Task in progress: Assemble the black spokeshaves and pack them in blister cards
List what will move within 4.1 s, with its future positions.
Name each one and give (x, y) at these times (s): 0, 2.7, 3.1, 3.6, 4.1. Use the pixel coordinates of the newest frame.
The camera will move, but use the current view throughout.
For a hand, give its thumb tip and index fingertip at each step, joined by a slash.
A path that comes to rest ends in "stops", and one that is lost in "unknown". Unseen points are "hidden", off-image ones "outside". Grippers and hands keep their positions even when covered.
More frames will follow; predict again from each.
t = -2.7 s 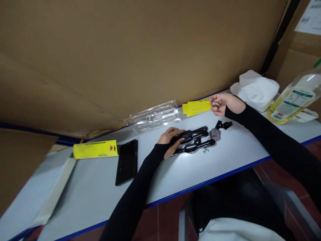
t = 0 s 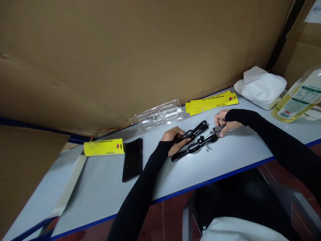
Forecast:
black spokeshave: (191, 135) (197, 132) (194, 135) (190, 137) (190, 137)
gray metal blade: (218, 131) (193, 129) (191, 131) (188, 134) (188, 134)
left hand: (190, 138)/(183, 138) (202, 143)/(200, 130) (192, 135)/(196, 135) (194, 135)/(193, 142) (192, 134)/(196, 136)
right hand: (221, 137)/(219, 126) (193, 121)/(199, 134) (185, 134)/(201, 136) (188, 138)/(193, 137) (190, 138)/(192, 137)

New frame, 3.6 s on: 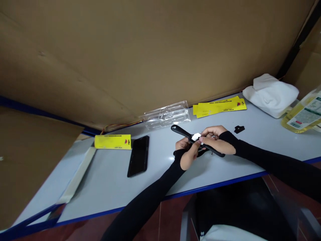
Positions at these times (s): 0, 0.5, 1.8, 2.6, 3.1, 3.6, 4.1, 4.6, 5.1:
black spokeshave: (197, 140) (197, 140) (191, 126) (206, 136) (203, 137) (202, 137) stops
gray metal blade: (196, 137) (196, 136) (189, 125) hidden hidden hidden hidden hidden hidden
small silver thumbscrew: hidden hidden hidden hidden hidden hidden hidden (212, 126) (203, 134)
left hand: (201, 138)/(199, 145) (199, 137)/(202, 139) (191, 123)/(191, 128) (211, 136)/(210, 138) (209, 134)/(206, 138) (206, 131)/(205, 139) (203, 130)/(202, 142) (200, 129)/(200, 140) (203, 129)/(204, 137)
right hand: (195, 141)/(200, 140) (197, 140)/(199, 140) (199, 139)/(196, 139) (206, 134)/(208, 132) (205, 134)/(204, 132) (204, 133)/(202, 132) (209, 129)/(202, 128) (208, 127)/(206, 109) (205, 133)/(202, 135)

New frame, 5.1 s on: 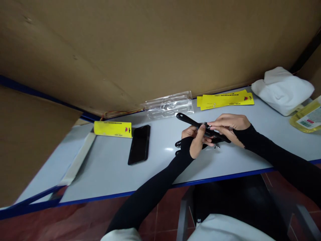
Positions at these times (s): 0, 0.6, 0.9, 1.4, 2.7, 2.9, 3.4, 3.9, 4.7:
left hand: (210, 121)/(208, 131) (211, 122)/(209, 130) (211, 123)/(209, 128) (210, 123)/(209, 127) (211, 125)/(210, 129) (211, 124)/(209, 129) (206, 123)/(205, 127) (203, 121)/(203, 125) (207, 122)/(206, 127)
right hand: (212, 126)/(208, 128) (212, 126)/(207, 126) (212, 126)/(208, 127) (210, 129)/(207, 128) (211, 132)/(209, 131) (211, 129)/(212, 131) (209, 135)/(210, 128) (210, 134)/(204, 124) (211, 125)/(210, 126)

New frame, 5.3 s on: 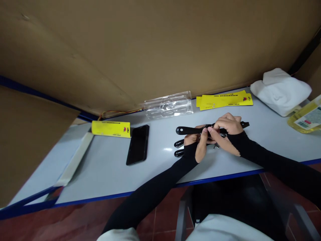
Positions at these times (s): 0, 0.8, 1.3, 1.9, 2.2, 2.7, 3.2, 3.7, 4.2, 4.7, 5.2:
black spokeshave: (208, 132) (206, 131) (204, 129) (205, 130) (203, 127) (206, 130) (204, 129) stops
left hand: (210, 127)/(211, 128) (206, 123)/(206, 128) (205, 121)/(204, 126) (204, 120)/(205, 125) (202, 119)/(202, 124) (206, 122)/(207, 127) (203, 121)/(205, 125) (203, 120)/(204, 126) (205, 122)/(208, 126) (203, 121)/(205, 125) (203, 120)/(205, 126)
right hand: (211, 128)/(218, 136) (207, 133)/(213, 134) (215, 134)/(212, 132) (216, 135)/(203, 122) (216, 136)/(206, 124) (215, 133)/(208, 122) (215, 136)/(206, 125) (215, 134)/(217, 133) (214, 135)/(204, 123) (215, 134)/(204, 122) (217, 136)/(207, 126)

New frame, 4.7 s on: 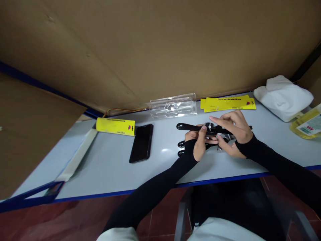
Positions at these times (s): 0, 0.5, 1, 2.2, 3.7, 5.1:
right hand: (220, 136)/(211, 123) (221, 138)/(213, 128) (221, 138)/(217, 133) (216, 136)/(218, 137) (215, 134)/(217, 134) (218, 139)/(209, 135)

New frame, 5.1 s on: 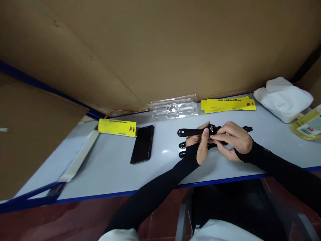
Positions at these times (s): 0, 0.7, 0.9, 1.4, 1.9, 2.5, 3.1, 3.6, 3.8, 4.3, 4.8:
black spokeshave: (210, 133) (217, 138) (215, 136) (214, 135) (214, 133) (223, 120) (221, 120) (220, 122) (220, 122) (219, 122) (220, 119)
small silver thumbscrew: (212, 129) (216, 132) (217, 134) (216, 132) (217, 130) hidden hidden hidden hidden hidden hidden
clear plastic blister shell: (174, 108) (174, 108) (174, 108) (174, 108) (174, 108) (176, 107) (177, 102) (177, 106) (177, 107) (180, 109) (182, 106)
left hand: (209, 127)/(211, 123) (216, 131)/(219, 129) (215, 131)/(218, 128) (214, 132)/(217, 125) (212, 129)/(219, 126) (177, 112)/(174, 101) (166, 105)/(163, 98) (172, 110)/(173, 104) (173, 111)/(173, 104) (178, 114)/(175, 108) (181, 111)/(174, 111)
right hand: (218, 140)/(209, 136) (220, 135)/(218, 134) (219, 138)/(218, 134) (218, 134)/(220, 134) (216, 132)/(220, 128) (225, 115)/(223, 117) (221, 117)/(224, 117) stops

